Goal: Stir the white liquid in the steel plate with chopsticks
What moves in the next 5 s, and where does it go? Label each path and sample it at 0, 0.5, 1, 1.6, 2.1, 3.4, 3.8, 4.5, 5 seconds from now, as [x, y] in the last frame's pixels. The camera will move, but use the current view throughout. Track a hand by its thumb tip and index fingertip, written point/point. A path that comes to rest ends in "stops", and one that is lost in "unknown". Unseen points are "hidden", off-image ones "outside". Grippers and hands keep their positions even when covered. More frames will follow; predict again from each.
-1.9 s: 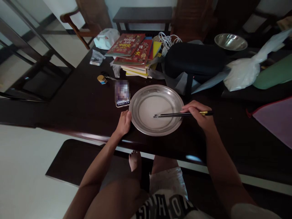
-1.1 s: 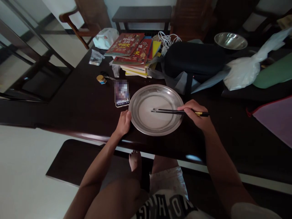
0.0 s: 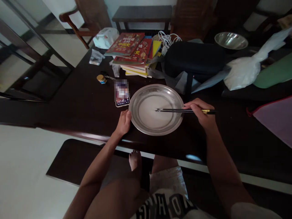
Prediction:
pair of black chopsticks with gold bands: [186, 111] [181, 114] [186, 112] [183, 111] [183, 114] [184, 114] [181, 115] [180, 113] [185, 112]

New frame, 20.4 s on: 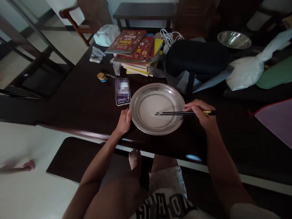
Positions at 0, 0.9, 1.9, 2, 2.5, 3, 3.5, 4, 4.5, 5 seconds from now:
left hand: [130, 109]/[131, 119] [130, 109]/[132, 119] [130, 109]/[132, 119] [130, 109]/[132, 119] [130, 109]/[132, 119] [130, 109]/[132, 119] [130, 109]/[132, 119] [130, 109]/[131, 119] [130, 109]/[132, 119] [130, 111]/[131, 104]

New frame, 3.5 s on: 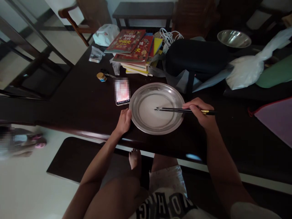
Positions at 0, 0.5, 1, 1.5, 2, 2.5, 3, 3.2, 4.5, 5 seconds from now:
left hand: [130, 109]/[132, 118] [130, 109]/[131, 119] [130, 109]/[131, 119] [130, 111]/[131, 103] [130, 110]/[132, 99] stops

